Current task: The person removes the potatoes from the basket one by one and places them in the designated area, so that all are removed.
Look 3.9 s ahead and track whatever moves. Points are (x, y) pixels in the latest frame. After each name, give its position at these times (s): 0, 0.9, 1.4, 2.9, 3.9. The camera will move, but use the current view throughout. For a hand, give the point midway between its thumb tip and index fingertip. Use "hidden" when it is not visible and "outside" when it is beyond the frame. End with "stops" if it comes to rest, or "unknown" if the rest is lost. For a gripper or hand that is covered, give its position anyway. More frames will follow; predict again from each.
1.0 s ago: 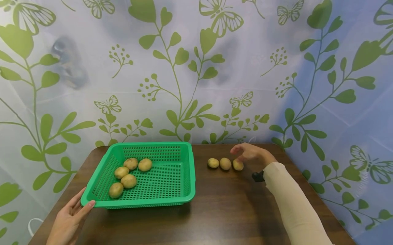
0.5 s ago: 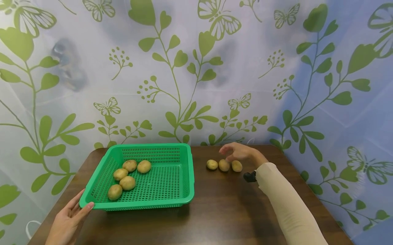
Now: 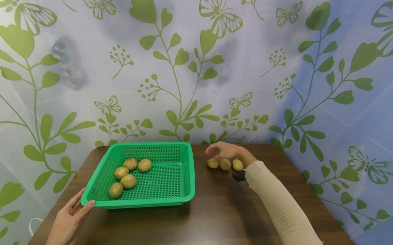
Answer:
right hand: (212, 157) (195, 156) (188, 155) (151, 162) (143, 167)

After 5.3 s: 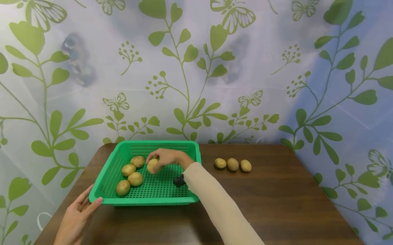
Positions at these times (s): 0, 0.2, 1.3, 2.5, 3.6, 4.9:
yellow-brown potato: (154, 166) (152, 162) (173, 155) (200, 152) (231, 151) (258, 164)
right hand: (151, 169) (149, 166) (171, 157) (198, 153) (230, 152) (258, 162)

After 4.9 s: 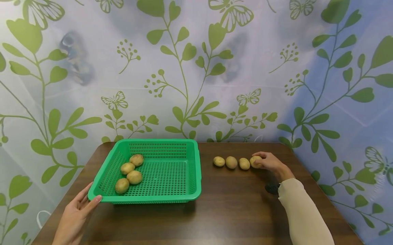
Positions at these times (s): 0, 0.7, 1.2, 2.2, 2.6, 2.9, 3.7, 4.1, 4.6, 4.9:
right hand: (256, 160) (258, 162) (257, 160) (244, 153) (236, 152) (230, 151) (211, 148) (201, 147) (190, 148) (184, 149)

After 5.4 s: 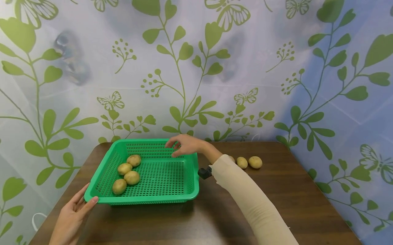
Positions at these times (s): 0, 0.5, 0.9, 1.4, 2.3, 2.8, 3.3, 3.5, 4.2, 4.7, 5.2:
yellow-brown potato: (131, 178) (131, 178) (131, 178) (131, 178) (131, 178) (131, 178) (136, 179) (139, 179) (139, 175) (142, 169) (155, 165)
right hand: (170, 152) (162, 157) (155, 159) (143, 163) (133, 173) (135, 178) (138, 178) (139, 178) (139, 177) (142, 172) (154, 168)

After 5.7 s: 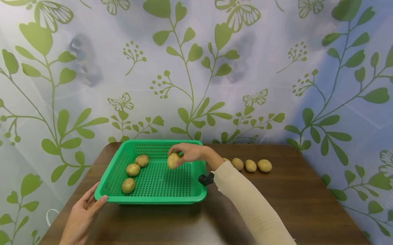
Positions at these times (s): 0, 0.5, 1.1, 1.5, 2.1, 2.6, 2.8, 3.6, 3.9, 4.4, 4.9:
yellow-brown potato: (174, 161) (185, 157) (202, 156) (215, 156) (228, 163) (230, 175) (229, 177) stops
right hand: (173, 162) (185, 158) (201, 156) (214, 156) (228, 163) (230, 175) (230, 178) (230, 175) (230, 170) (224, 164) (214, 159)

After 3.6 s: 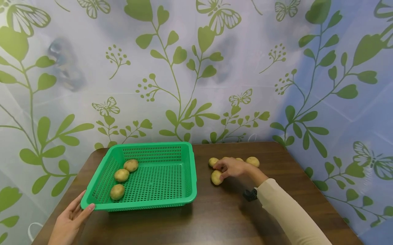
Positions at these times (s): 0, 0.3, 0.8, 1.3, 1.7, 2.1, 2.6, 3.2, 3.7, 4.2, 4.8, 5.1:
right hand: (219, 174) (219, 169) (213, 163) (203, 159) (196, 159) (187, 159) (174, 162) (157, 167) (140, 173) (125, 182) (119, 192) (125, 191)

